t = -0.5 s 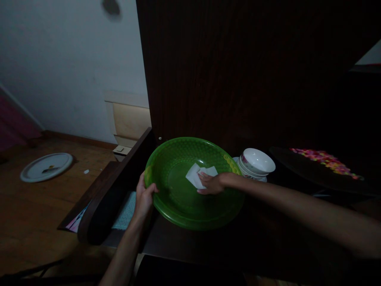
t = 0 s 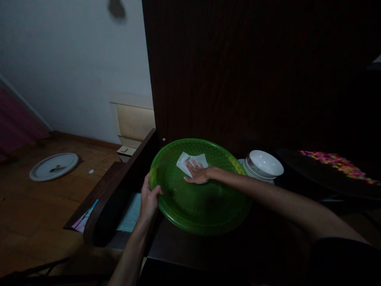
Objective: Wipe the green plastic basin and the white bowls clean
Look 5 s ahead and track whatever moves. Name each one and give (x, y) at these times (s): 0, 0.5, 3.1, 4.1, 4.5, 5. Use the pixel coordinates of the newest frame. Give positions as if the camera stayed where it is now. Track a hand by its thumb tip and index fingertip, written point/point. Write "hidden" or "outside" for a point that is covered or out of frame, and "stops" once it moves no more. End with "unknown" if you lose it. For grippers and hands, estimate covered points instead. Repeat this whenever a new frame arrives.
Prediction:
white paper tissue: (191, 164) (189, 191) (184, 206) (213, 204) (216, 195) (212, 176)
left hand: (161, 189)/(157, 172) (161, 189)/(158, 172) (160, 190)/(158, 174) (160, 190)/(159, 175) (162, 189)/(154, 167) (162, 188)/(151, 165)
right hand: (181, 181)/(183, 166) (192, 210)/(182, 200) (194, 188)/(187, 196) (207, 206)/(211, 212) (211, 205)/(216, 198) (207, 194)/(210, 177)

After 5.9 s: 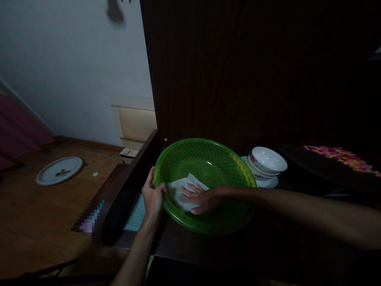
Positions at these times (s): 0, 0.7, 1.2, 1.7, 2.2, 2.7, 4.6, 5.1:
white paper tissue: (186, 192) (208, 187) (206, 189) (206, 178) (203, 188) hidden (179, 187) (204, 182)
right hand: (193, 216)/(179, 198) (211, 180)/(205, 181) (207, 187)/(204, 182) (207, 162)/(204, 164) (203, 187)/(204, 187) unknown

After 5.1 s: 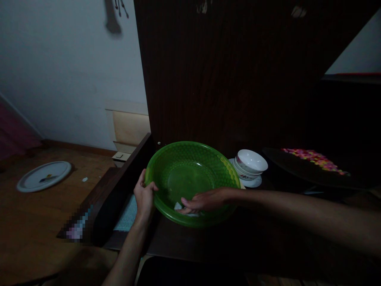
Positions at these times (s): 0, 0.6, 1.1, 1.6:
white paper tissue: (193, 182) (217, 177) (210, 157) (194, 149)

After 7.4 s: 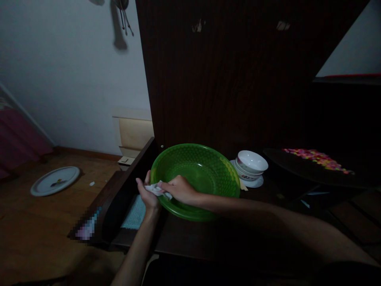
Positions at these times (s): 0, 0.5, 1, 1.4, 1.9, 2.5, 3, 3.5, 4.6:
white paper tissue: (157, 190) (154, 186) (156, 191) (169, 211) (164, 208) (164, 206) (173, 214) (203, 228) (183, 224)
left hand: (137, 177)/(151, 171) (137, 179)/(151, 170) (135, 181)/(152, 171) (136, 180)/(153, 172) (140, 178)/(154, 172) (160, 187)/(158, 189) (161, 187)/(159, 190) (160, 183)/(159, 187) (173, 212)/(176, 216)
right hand: (157, 186)/(161, 196) (152, 186)/(149, 192) (150, 194)/(152, 195) (169, 218)/(165, 204) (159, 211)/(162, 209) (156, 201)/(159, 201) (174, 221)/(174, 212) (210, 236)/(205, 227) (184, 233)/(186, 223)

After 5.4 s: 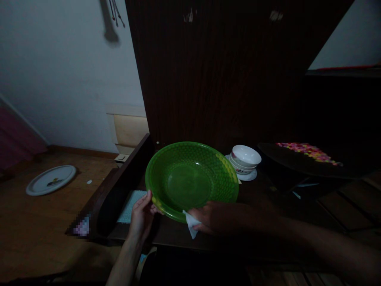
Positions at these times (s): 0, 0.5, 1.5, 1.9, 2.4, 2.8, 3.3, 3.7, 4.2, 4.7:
white paper tissue: (192, 223) (191, 223) (188, 223) (193, 223) (200, 223) (197, 221) (193, 219) (198, 218) (208, 213) (202, 215)
left hand: (157, 193)/(158, 198) (152, 189)/(158, 192) (164, 207)/(167, 209) (156, 197)/(158, 204) (151, 186)/(152, 190) (175, 216)/(180, 220) (181, 217)/(183, 219) (167, 208)/(170, 207) (158, 189)/(158, 190) (174, 208)/(180, 211)

